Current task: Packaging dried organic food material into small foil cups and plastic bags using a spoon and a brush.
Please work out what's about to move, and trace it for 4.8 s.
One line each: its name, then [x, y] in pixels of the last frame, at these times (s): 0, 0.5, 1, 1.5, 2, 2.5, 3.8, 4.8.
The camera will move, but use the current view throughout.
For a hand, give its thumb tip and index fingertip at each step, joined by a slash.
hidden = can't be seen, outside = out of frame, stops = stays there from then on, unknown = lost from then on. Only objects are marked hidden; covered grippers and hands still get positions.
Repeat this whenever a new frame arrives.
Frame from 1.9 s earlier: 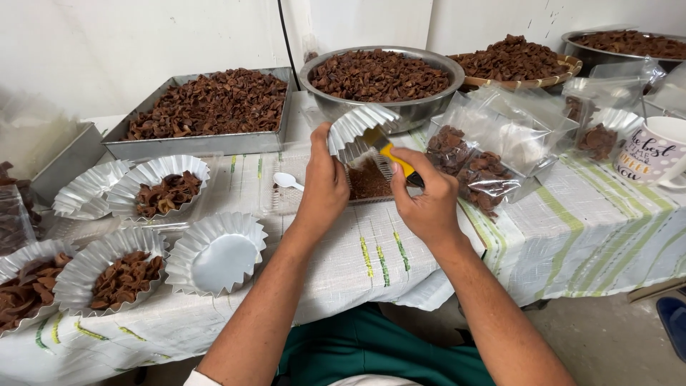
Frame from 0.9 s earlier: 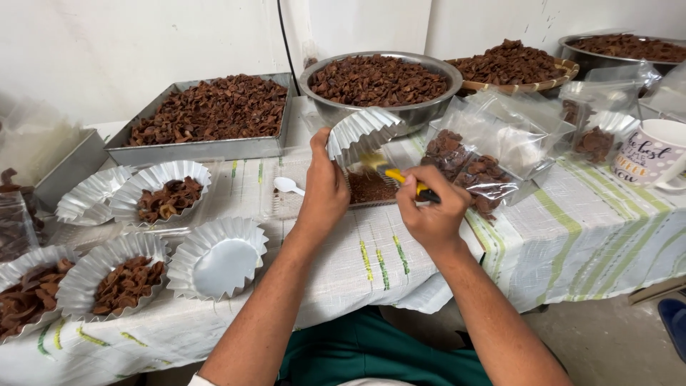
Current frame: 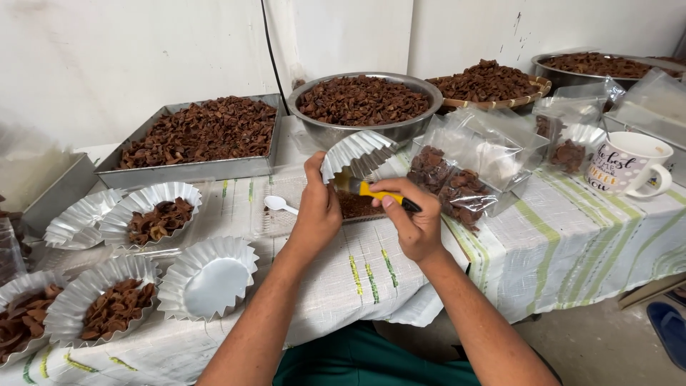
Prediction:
empty fluted foil cup: [356, 153] [358, 155] [353, 150] [352, 149] [352, 152] [349, 151] [341, 142] [341, 141]
yellow-handled brush: [375, 191] [389, 185] [373, 185] [389, 186] [379, 182] [378, 180] [368, 171] [369, 164]
left hand: [332, 193]/[331, 160] [330, 196]/[331, 160] [328, 189]/[330, 155] [327, 188]/[326, 155] [326, 192]/[327, 157] [325, 190]/[322, 158] [323, 181]/[313, 145] [322, 181]/[313, 148]
right hand: [385, 196]/[369, 190] [397, 190]/[382, 182] [389, 192]/[370, 183] [410, 193]/[393, 183] [384, 191]/[370, 186] [384, 187]/[372, 183] [368, 174]/[354, 170] [365, 169]/[359, 175]

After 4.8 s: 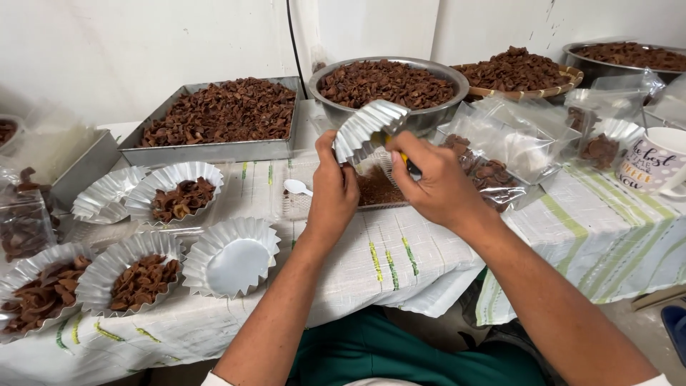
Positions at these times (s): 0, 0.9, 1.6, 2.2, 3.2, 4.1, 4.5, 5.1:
empty fluted foil cup: [369, 129] [371, 233] [286, 226] [226, 258] stops
foil cup with dried pieces: [131, 273] [131, 273] [131, 273] [131, 273] [115, 287] [363, 247] [360, 234] [361, 240]
yellow-handled brush: [399, 153] [574, 250] [553, 262] [531, 259] [519, 260] [528, 260] stops
left hand: [347, 168]/[339, 135] [324, 221]/[328, 212] [233, 247]/[238, 230] [184, 270]/[188, 267] [137, 317]/[143, 305] [342, 321]/[368, 291] [340, 298]/[369, 273] [341, 293]/[324, 269]
right hand: [394, 158]/[387, 164] [618, 265]/[598, 268] [595, 268]/[573, 267] [571, 270]/[555, 268] [555, 270]/[541, 266] [555, 272]/[549, 266] [557, 272]/[548, 271] [561, 283]/[554, 276]

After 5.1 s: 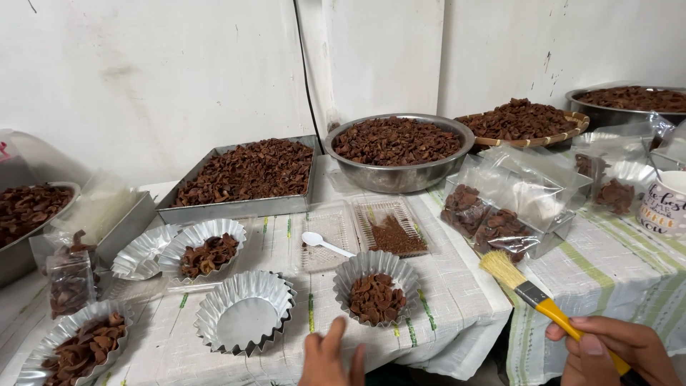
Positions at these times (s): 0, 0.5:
left hand: [360, 344]/[343, 319] [268, 359]/[238, 329]
right hand: [586, 332]/[578, 325] [590, 347]/[576, 323]

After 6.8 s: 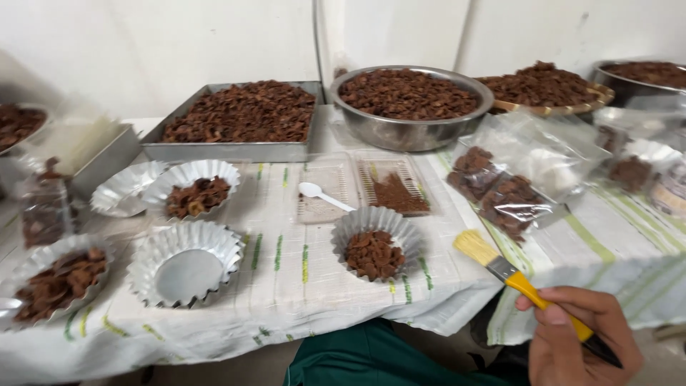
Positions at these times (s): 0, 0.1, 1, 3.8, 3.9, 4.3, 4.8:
yellow-handled brush: [522, 285] [526, 290] [434, 253] [459, 268] [459, 265] [464, 263] [464, 263]
right hand: [553, 301]/[548, 294] [553, 305]/[546, 295] [445, 273]/[433, 255] [461, 302]/[448, 265] [467, 294]/[448, 264] [571, 208]/[571, 186] [593, 137]/[590, 134]

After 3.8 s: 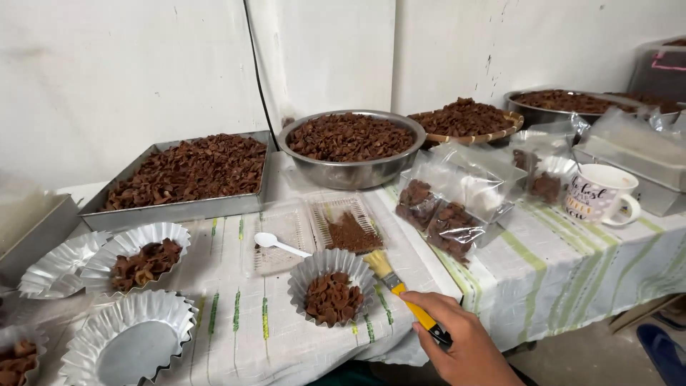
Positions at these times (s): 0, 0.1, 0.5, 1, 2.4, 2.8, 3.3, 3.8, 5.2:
yellow-handled brush: [405, 295] [405, 292] [409, 290] [409, 290] [289, 238] [245, 242] [255, 252] stops
white plastic spoon: [279, 244] [279, 244] [279, 244] [279, 244] [279, 244] [275, 241] [272, 236] [286, 259] [286, 246]
clear plastic bag: hidden hidden [467, 173] [467, 173] [467, 173] [467, 173] [467, 173] [467, 173] [464, 96]
left hand: [221, 311]/[233, 378] [246, 305]/[266, 318] [291, 279]/[302, 282] [294, 283]/[298, 281] [295, 285]/[297, 282] [291, 285]/[296, 279] [293, 285]/[295, 280] [293, 286]/[297, 281] [301, 289]/[312, 295]
right hand: [414, 328]/[398, 293] [418, 319]/[399, 292] [490, 226]/[486, 207] [500, 162]/[498, 159] [308, 254]/[317, 256] [256, 267]/[262, 255] [291, 244]/[285, 233] [278, 241]/[285, 237] [478, 59]/[484, 53]

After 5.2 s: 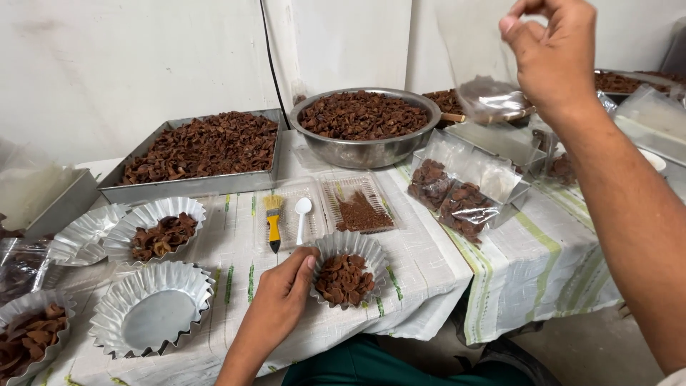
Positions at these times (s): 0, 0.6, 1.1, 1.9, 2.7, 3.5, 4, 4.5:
clear plastic bag: [488, 64] [334, 243] [330, 263] [479, 112] [509, 99] [368, 206] [397, 256] [494, 124]
left hand: [313, 261]/[324, 268] [359, 322]/[262, 243] [274, 317]/[257, 275] [253, 289]/[256, 266] [269, 269]/[276, 259] [314, 195]/[325, 195] [360, 205]/[354, 182] [274, 243]/[276, 233]
right hand: [504, 25]/[512, 17] [378, 258]/[382, 257] [394, 269]/[396, 268] [549, 131]/[558, 141] [530, 117]/[540, 105] [425, 201]/[415, 188] [426, 228]/[407, 218] [528, 136]/[515, 131]

